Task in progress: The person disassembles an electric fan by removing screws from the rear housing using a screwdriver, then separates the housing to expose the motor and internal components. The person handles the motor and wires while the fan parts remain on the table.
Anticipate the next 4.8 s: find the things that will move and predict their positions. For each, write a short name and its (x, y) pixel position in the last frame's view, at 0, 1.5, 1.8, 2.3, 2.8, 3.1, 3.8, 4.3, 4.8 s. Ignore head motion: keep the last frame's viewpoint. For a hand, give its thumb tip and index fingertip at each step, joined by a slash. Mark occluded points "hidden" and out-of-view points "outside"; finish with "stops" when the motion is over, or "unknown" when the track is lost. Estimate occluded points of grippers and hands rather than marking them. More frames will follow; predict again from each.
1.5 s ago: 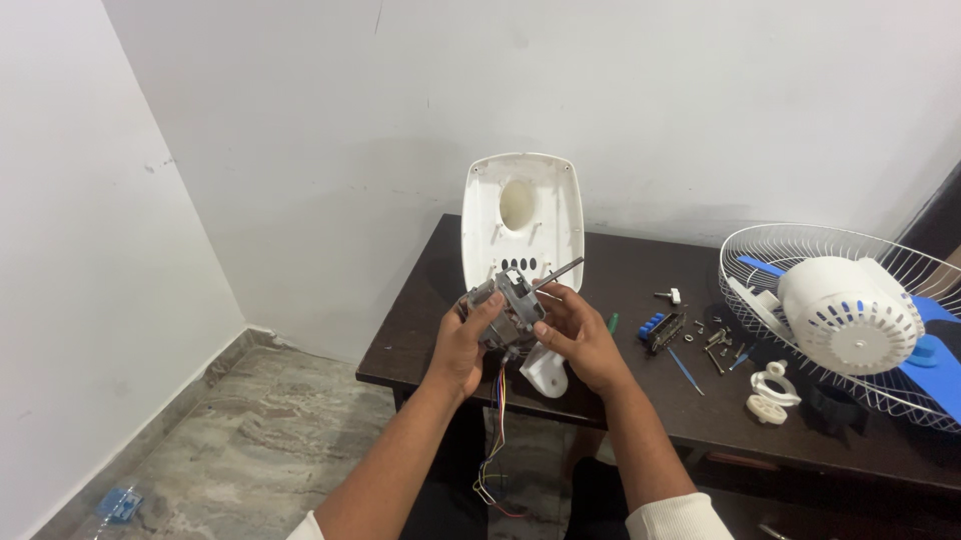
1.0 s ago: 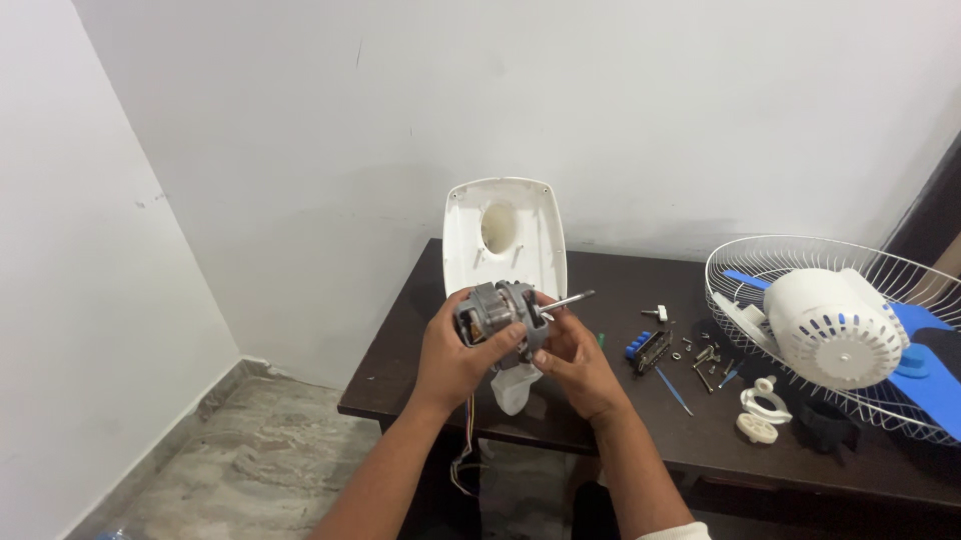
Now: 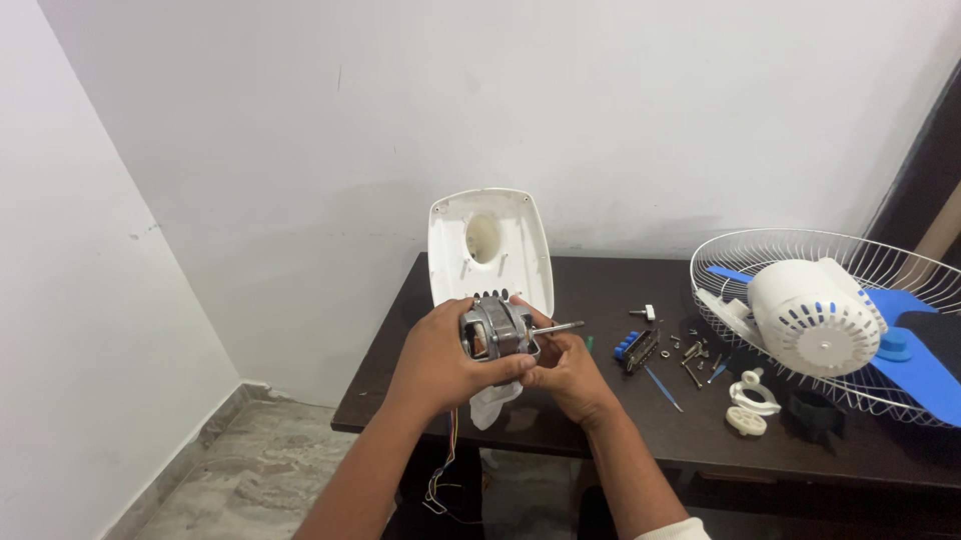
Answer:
grey fan motor with wires and white bracket: (497, 332) (497, 348) (493, 350) (493, 350) (550, 400) (564, 509) outside outside (502, 531)
left hand: (531, 367)/(466, 307) (499, 339)/(468, 316) (486, 331)/(472, 335) (485, 327)/(471, 343) (543, 413)/(504, 374) (493, 476)/(486, 429) outside (490, 530)/(504, 539) (479, 463)/(515, 511)
right hand: (518, 382)/(512, 303) (535, 326)/(516, 339) (527, 326)/(512, 346) (523, 328)/(502, 327) (602, 377)/(556, 376) (576, 487)/(510, 485) outside (542, 512)/(525, 512) (535, 506)/(514, 516)

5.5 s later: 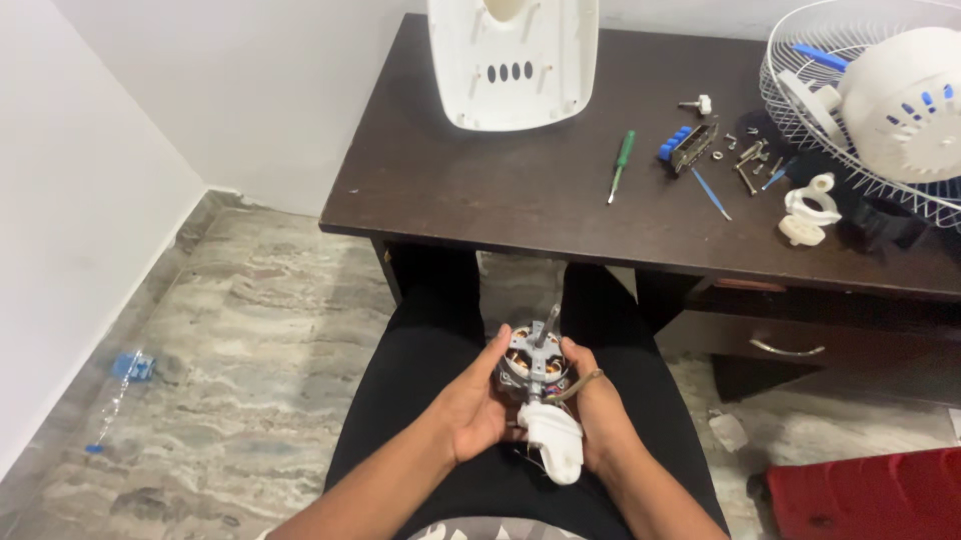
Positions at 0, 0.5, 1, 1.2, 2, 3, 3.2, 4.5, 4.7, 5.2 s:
grey fan motor with wires and white bracket: (533, 360) (516, 368) (500, 352) (483, 340) (469, 333) (468, 328) (465, 329) (488, 342) (486, 344) (478, 334)
left hand: (501, 331)/(546, 358) (507, 344)/(525, 349) (480, 329)/(511, 337) (456, 325)/(500, 333) (449, 318)/(481, 318) (443, 311)/(485, 320) (438, 310)/(486, 319) (483, 328)/(501, 336) (478, 322)/(499, 331) (458, 314)/(492, 322)
right hand: (567, 341)/(533, 352) (548, 345)/(522, 360) (546, 335)/(513, 334) (528, 350)/(513, 334) (533, 354)/(522, 349) (493, 417)/(485, 345) (520, 407)/(481, 351) (493, 400)/(486, 360) (508, 391)/(502, 360) (531, 369)/(528, 380)

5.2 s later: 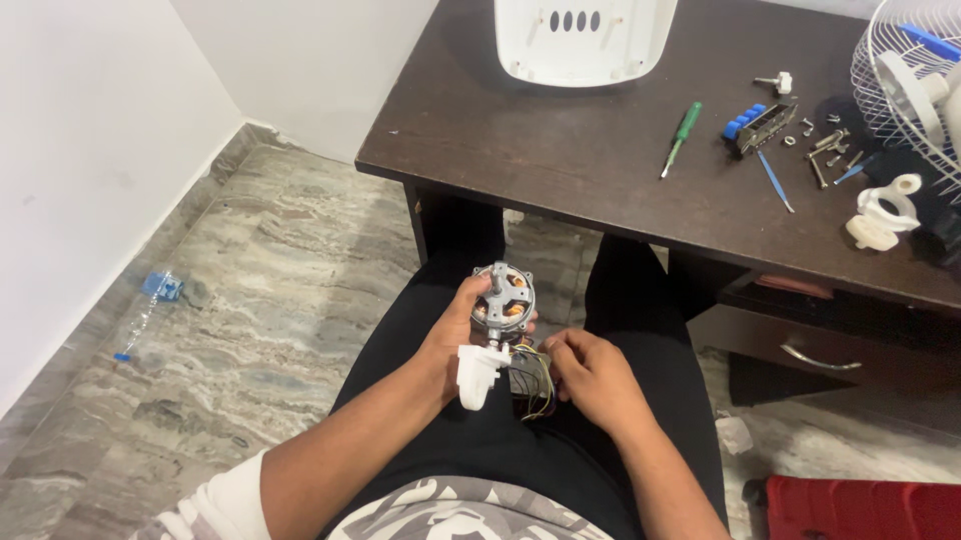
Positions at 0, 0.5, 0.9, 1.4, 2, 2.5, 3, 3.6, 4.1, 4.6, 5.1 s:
grey fan motor with wires and white bracket: (503, 299) (506, 301) (503, 302) (503, 302) (508, 303) (506, 306) (503, 303) (506, 303) (509, 311) (521, 333) (540, 326)
left hand: (486, 274)/(519, 288) (495, 278)/(518, 295) (496, 279)/(514, 290) (494, 280)/(513, 289) (501, 284)/(517, 294) (502, 284)/(517, 292) (500, 285)/(510, 294) (491, 280)/(517, 294) (479, 270)/(525, 298) (490, 287)/(519, 298) (511, 308)/(509, 275)
right hand: (552, 342)/(547, 353) (578, 325)/(567, 330) (574, 333)/(567, 324) (569, 320)/(568, 327) (601, 304)/(589, 326) (552, 330)/(552, 347) (478, 409)/(486, 361) (558, 317)/(552, 314) (552, 315)/(520, 320) (551, 320)/(532, 329) (595, 317)/(551, 316)

